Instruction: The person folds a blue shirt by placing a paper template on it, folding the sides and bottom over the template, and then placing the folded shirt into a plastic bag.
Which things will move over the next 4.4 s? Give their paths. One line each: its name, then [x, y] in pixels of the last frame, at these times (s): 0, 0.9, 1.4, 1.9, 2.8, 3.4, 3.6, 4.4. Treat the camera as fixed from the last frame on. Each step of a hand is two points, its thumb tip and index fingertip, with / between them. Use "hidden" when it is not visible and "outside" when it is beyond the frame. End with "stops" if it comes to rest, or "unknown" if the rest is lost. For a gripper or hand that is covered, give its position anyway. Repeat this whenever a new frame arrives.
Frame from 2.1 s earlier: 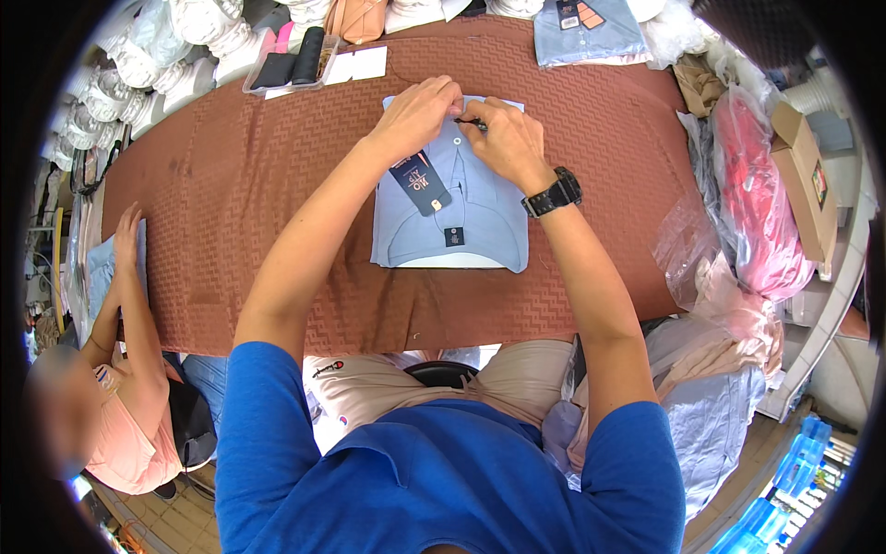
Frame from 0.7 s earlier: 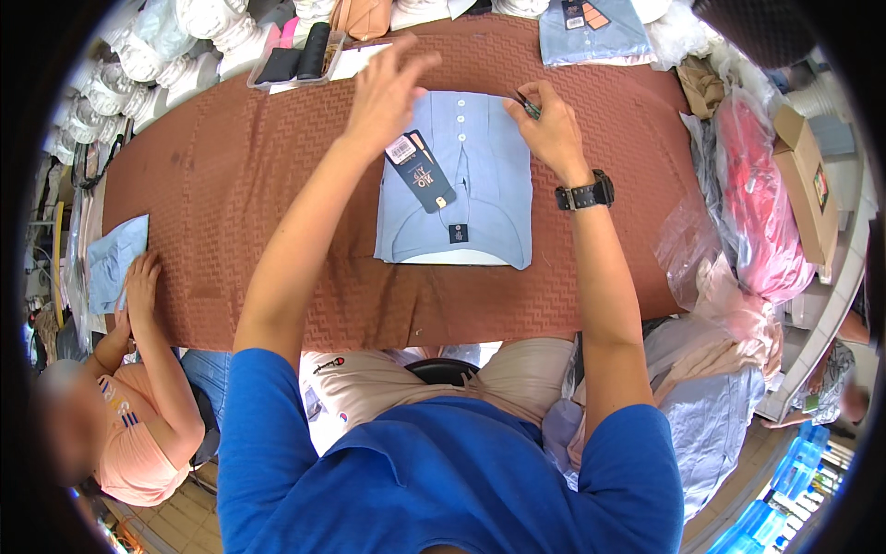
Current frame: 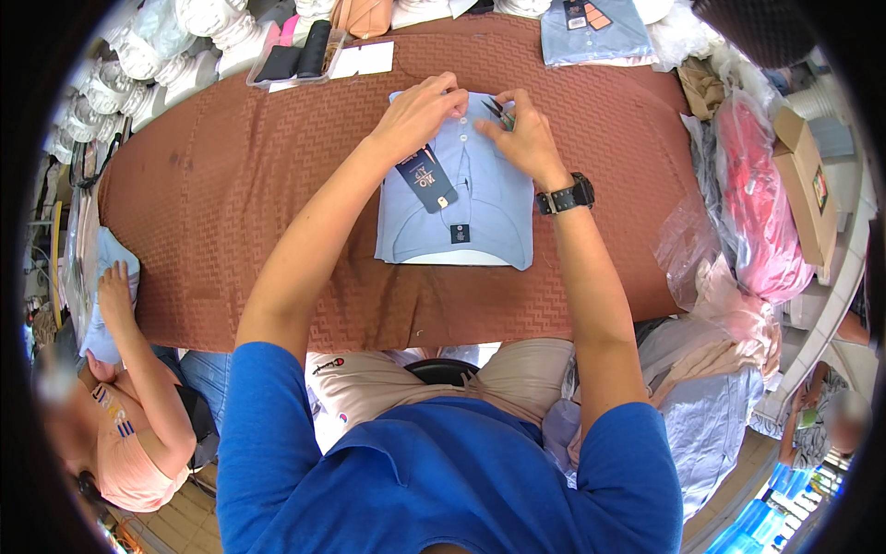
green thread snips: [500, 114] [494, 113] [512, 111] [480, 107] [483, 102] [349, 73] [333, 76] [333, 76]
left hand: [453, 110]/[457, 106] [447, 107]/[453, 104] [397, 72]/[402, 56] [449, 99]/[446, 98] [434, 81]/[434, 79] [323, 166]/[292, 152] [310, 169]/[290, 157] [429, 214]/[424, 183]
right hand: [481, 122]/[501, 104] [484, 117]/[492, 108] [495, 111]/[506, 96] [479, 108]/[485, 101] [477, 102]/[482, 93] [359, 87]/[380, 56] [424, 133]/[424, 97] [521, 279]/[540, 261]

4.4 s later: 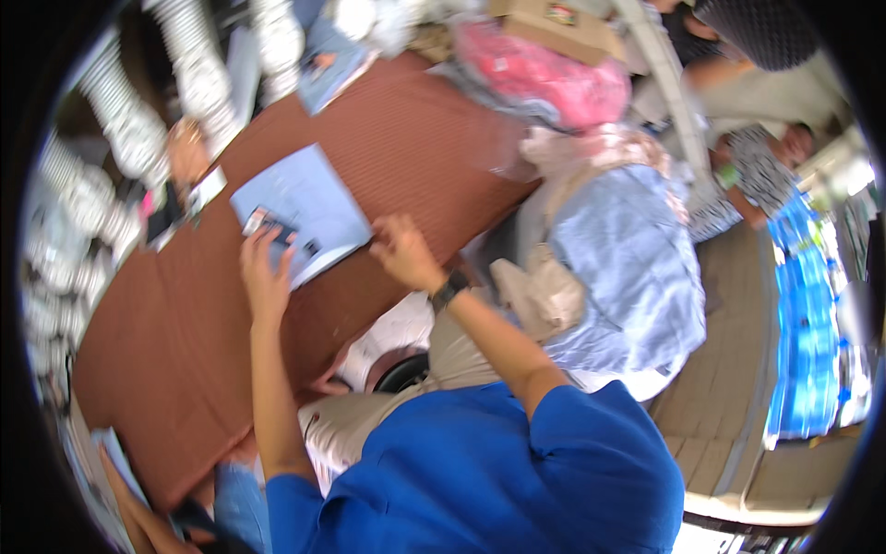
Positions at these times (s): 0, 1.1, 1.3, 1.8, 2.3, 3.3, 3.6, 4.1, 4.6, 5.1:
left hand: [287, 251]/[273, 235] [458, 401]/[454, 396] [456, 402]/[454, 396] [454, 406]/[456, 398] [399, 419]/[396, 416] [428, 377]/[443, 375] [441, 384]/[463, 375] [469, 388]/[489, 375] [473, 383]/[492, 372] [408, 364]/[425, 358]
right hand: [377, 251]/[379, 229] [551, 453]/[553, 454] [550, 453]/[553, 454] [548, 456]/[551, 459] [543, 433]/[547, 441] [509, 378]/[519, 374] [530, 370]/[515, 381] [584, 357]/[559, 366] [581, 361]/[558, 369] [539, 361]/[531, 371]

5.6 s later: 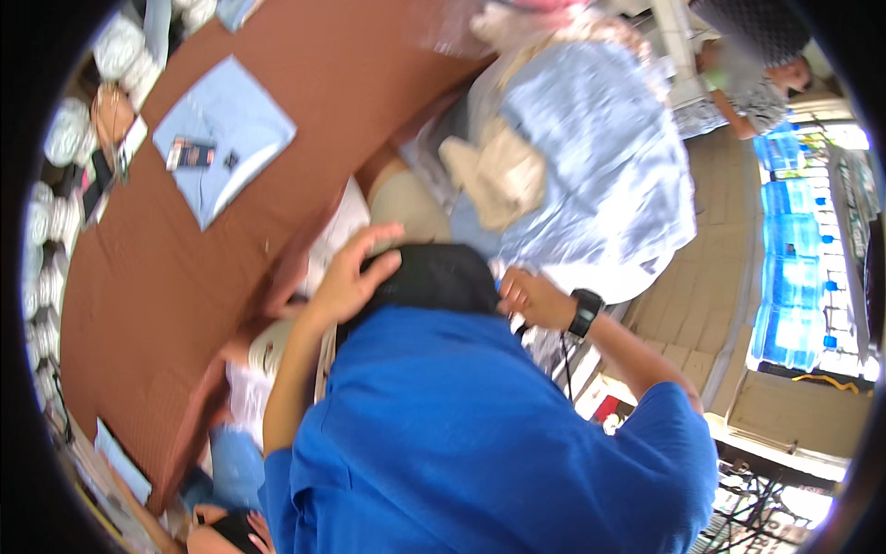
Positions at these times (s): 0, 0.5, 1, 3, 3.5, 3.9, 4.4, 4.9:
left hand: [396, 261]/[400, 235] [496, 286]/[487, 267] [359, 254]/[353, 257] [154, 383]/[135, 389] unknown
right hand: [502, 305]/[507, 292] [499, 262]/[506, 254] [471, 292]/[470, 270] unknown

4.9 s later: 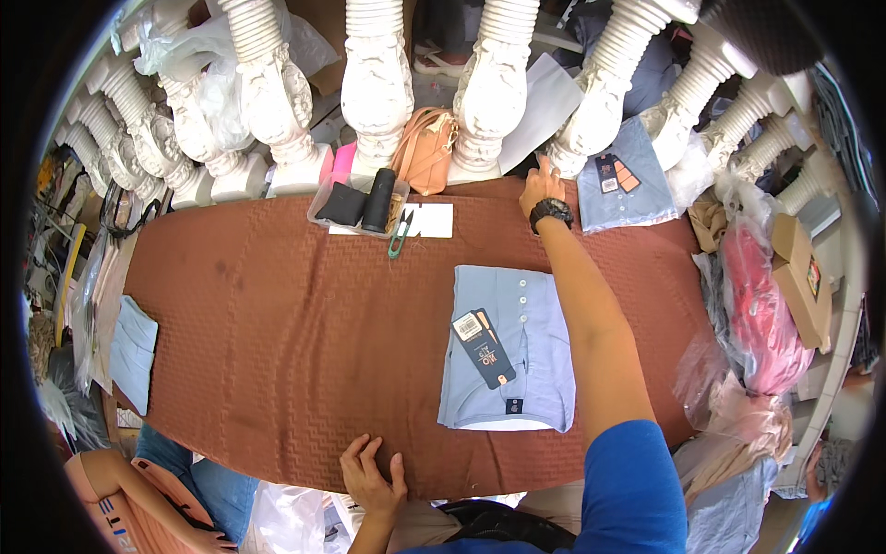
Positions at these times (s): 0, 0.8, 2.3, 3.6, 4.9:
black phone: [533, 166] [586, 420] outside outside [545, 168]
left hand: [398, 456]/[380, 443] [395, 458]/[372, 437] outside outside [390, 446]/[378, 434]
right hand: [532, 190]/[535, 178] [615, 365]/[629, 349] outside outside [550, 170]/[553, 181]

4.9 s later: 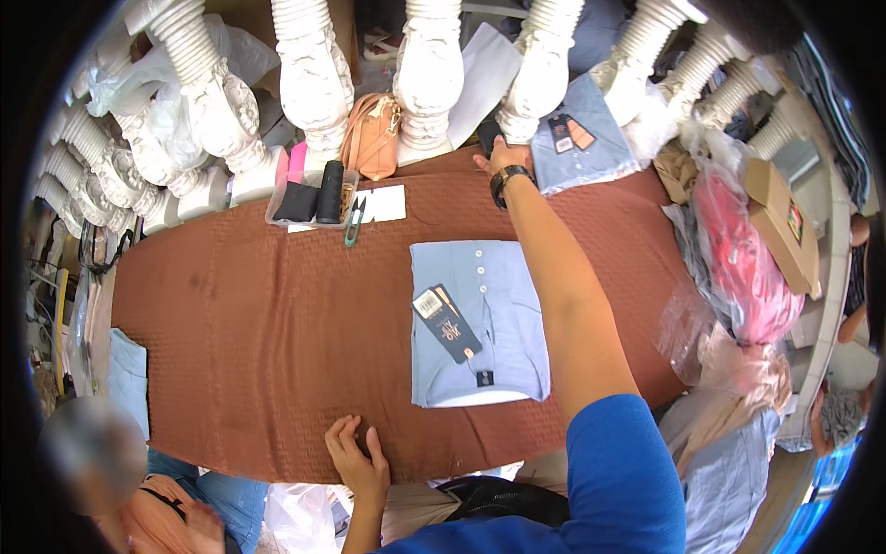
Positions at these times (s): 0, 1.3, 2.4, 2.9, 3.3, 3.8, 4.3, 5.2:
left hand: [371, 431]/[357, 420] [463, 549]/[452, 533] [478, 546]/[470, 532] outside/[531, 552] outside [419, 545]/[420, 538] [436, 522]/[430, 523] [438, 492]/[436, 477]
right hand: [500, 137]/[505, 147] [479, 522]/[464, 522] [571, 531]/[578, 518] outside/[577, 527] outside outside [545, 551]/[548, 544] [661, 296]/[666, 295]

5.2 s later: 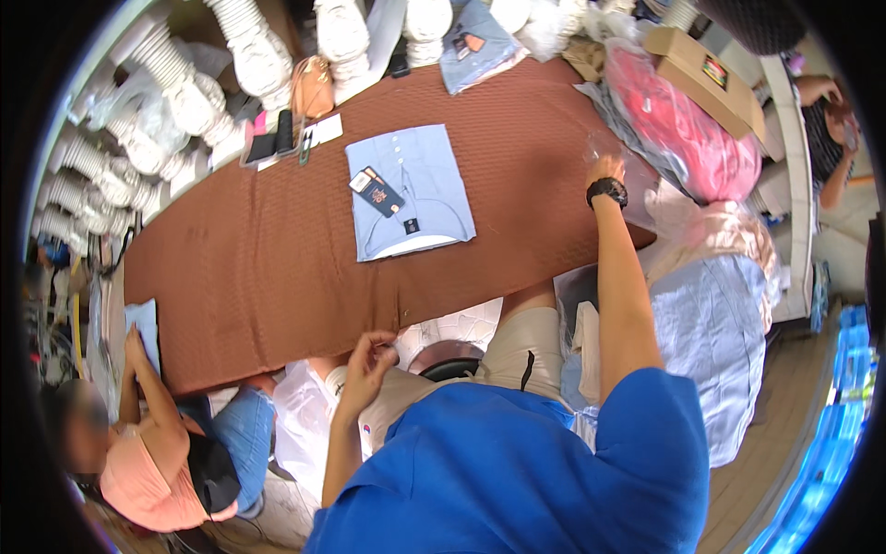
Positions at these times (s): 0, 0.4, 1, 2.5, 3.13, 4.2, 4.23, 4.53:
clear plastic bag: [619, 173] [354, 198] [369, 244] [297, 168] [304, 209] [310, 212] stops
left hand: [393, 351]/[392, 338] [316, 252]/[338, 243] [330, 291]/[310, 285] [343, 225]/[344, 184] [370, 260]/[376, 240] [382, 248]/[385, 230] [380, 249]/[383, 232] [384, 259]/[388, 245]
right hand: [587, 159]/[594, 159] [376, 285]/[360, 283] [327, 231]/[310, 223] [459, 216]/[474, 218] [451, 208]/[463, 208] [455, 199]/[458, 200] [455, 200]/[459, 201] [463, 211]/[470, 210]

